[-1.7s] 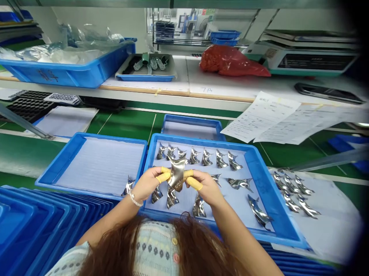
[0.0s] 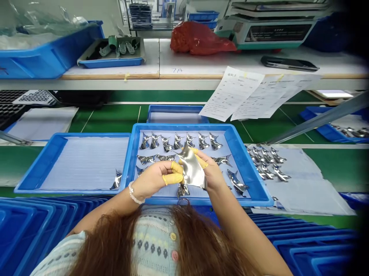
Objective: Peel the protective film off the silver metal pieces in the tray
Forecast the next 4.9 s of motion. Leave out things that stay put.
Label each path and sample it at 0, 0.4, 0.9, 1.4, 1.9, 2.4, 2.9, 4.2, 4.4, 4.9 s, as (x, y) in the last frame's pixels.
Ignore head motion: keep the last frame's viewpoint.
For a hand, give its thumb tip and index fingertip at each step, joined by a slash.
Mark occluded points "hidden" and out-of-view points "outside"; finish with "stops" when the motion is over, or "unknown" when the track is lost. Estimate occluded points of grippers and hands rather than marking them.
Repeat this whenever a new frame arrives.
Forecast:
curved silver metal piece: (192, 168) (192, 169) (200, 170) (199, 179) hidden hidden hidden hidden (209, 192) (209, 192)
curved silver metal piece: (183, 189) (183, 189) (183, 189) (182, 188) (197, 184) (216, 180) (224, 182) (203, 176) (187, 179) (192, 188)
left hand: (186, 179)/(180, 178) (183, 179)/(180, 179) (186, 175)/(189, 174) (183, 180)/(185, 180) (196, 176)/(192, 174) (204, 182)/(207, 176) (226, 196)/(216, 193) (208, 178)/(202, 182) (186, 178)/(187, 180) (175, 178)/(172, 179)
right hand: (190, 155)/(184, 155) (205, 184)/(199, 183) (197, 184)/(197, 191) (200, 185)/(202, 186) (203, 187)/(198, 189) (219, 193)/(218, 193) (228, 192)/(228, 193) (212, 182)/(207, 184) (206, 176)/(199, 176) (199, 184)/(195, 183)

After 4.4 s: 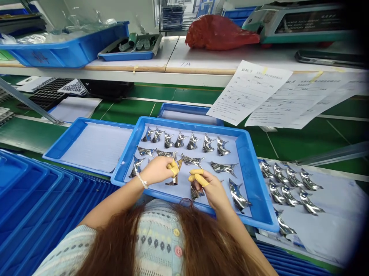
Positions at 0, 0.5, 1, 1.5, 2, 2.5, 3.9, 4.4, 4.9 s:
curved silver metal piece: (174, 173) (176, 186) stops
curved silver metal piece: hidden hidden (154, 174) (196, 171) (198, 172) (183, 170) (165, 162) (160, 176) (157, 180)
left hand: (174, 173)/(175, 175) (168, 172)/(165, 174) (158, 170)/(161, 169) (183, 174)/(190, 163) (188, 183)/(184, 180) (180, 159)/(174, 164) (170, 165)/(170, 167) (162, 175)/(157, 175) (140, 161)/(139, 160)
right hand: (194, 174)/(190, 174) (188, 182)/(185, 181) (184, 185)/(180, 183) (192, 182)/(188, 182) (191, 184)/(187, 183) (208, 180)/(192, 193) (185, 181)/(180, 178) (184, 185)/(179, 184) (183, 186)/(179, 184)

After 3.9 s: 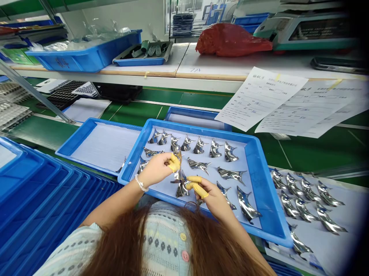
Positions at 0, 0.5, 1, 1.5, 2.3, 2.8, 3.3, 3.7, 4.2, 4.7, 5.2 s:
curved silver metal piece: (176, 163) (167, 178) (165, 181) stops
curved silver metal piece: (142, 165) (142, 165) (140, 170) (176, 172) (209, 182) (203, 178) (207, 182) (201, 176) (185, 176) (148, 171) (149, 170)
curved silver metal piece: (231, 175) (231, 175) (231, 175) (231, 175) (231, 175) (231, 175) (231, 175) (231, 175) (231, 175) (231, 175) (225, 169)
left hand: (177, 167)/(177, 169) (167, 178)/(163, 177) (146, 162)/(145, 161) (169, 165)/(170, 163) (193, 187)/(191, 182) (186, 172)/(179, 175) (193, 170)/(187, 176) (189, 166)/(182, 171) (186, 171)/(181, 171) (148, 172)/(147, 172) (161, 170)/(160, 172)
right hand: (192, 184)/(186, 181) (190, 189)/(185, 187) (189, 189)/(185, 187) (187, 188)/(181, 187) (200, 190)/(194, 188) (208, 192)/(196, 200) (203, 208)/(196, 201) (205, 196)/(204, 198) (196, 188)/(191, 190) (189, 188)/(185, 188) (220, 167)/(218, 163)

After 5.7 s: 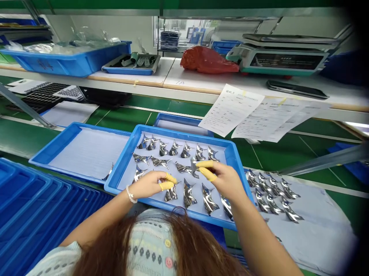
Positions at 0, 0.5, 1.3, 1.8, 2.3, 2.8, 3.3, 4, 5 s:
curved silver metal piece: (195, 164) (183, 172) (191, 183) (180, 173) (184, 173) (184, 176) (191, 185) (199, 170) (216, 175)
curved silver metal piece: (186, 169) (186, 169) (186, 169) (186, 169) (186, 169) (186, 169) (186, 169) (186, 169) (178, 165)
left hand: (174, 185)/(177, 183) (175, 181)/(175, 182) (177, 188)/(179, 189) (174, 172)/(172, 177) (177, 174)/(176, 179) (178, 187)/(181, 185) (178, 197)/(180, 199) (170, 185)/(175, 170) (159, 182)/(165, 174)
right hand: (200, 169)/(196, 167) (189, 193)/(184, 196) (188, 193)/(186, 203) (193, 194)/(183, 195) (198, 190)/(190, 195) (193, 195)/(187, 196) (188, 203)/(186, 203) (202, 186)/(198, 185) (178, 165)/(177, 162)

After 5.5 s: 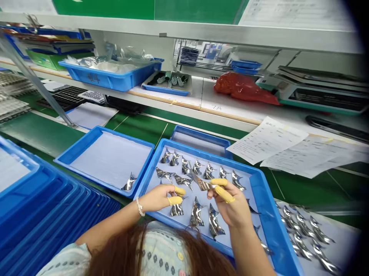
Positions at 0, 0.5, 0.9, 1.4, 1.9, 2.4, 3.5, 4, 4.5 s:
curved silver metal piece: (200, 182) (177, 180) (181, 180) (168, 172) (176, 176) (173, 175) (182, 181) (184, 184) (213, 187)
left hand: (181, 198)/(185, 191) (179, 187)/(182, 186) (178, 192)/(175, 198) (172, 166)/(167, 181) (174, 171)/(170, 179) (174, 177)/(172, 180) (179, 186)/(174, 187) (180, 176)/(181, 181) (173, 177)/(177, 173)
right hand: (213, 186)/(210, 183) (194, 202)/(190, 202) (179, 200)/(172, 198) (177, 202)/(173, 205) (187, 201)/(182, 207) (180, 201)/(173, 206) (187, 210)/(183, 209) (186, 203)/(183, 205) (227, 199)/(222, 198)

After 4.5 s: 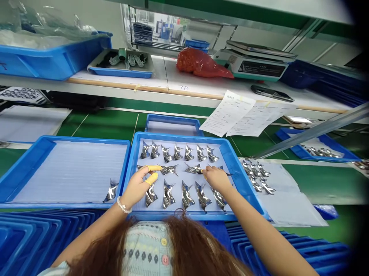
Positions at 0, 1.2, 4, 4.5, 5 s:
curved silver metal piece: (144, 169) (144, 169) (144, 169) (147, 169) (161, 168)
left hand: (156, 175)/(160, 169) (158, 180)/(162, 177) (177, 179)/(171, 175) (157, 174)/(153, 170) (163, 173)/(163, 171)
right hand: (208, 175)/(204, 175) (174, 175)/(171, 172) unknown

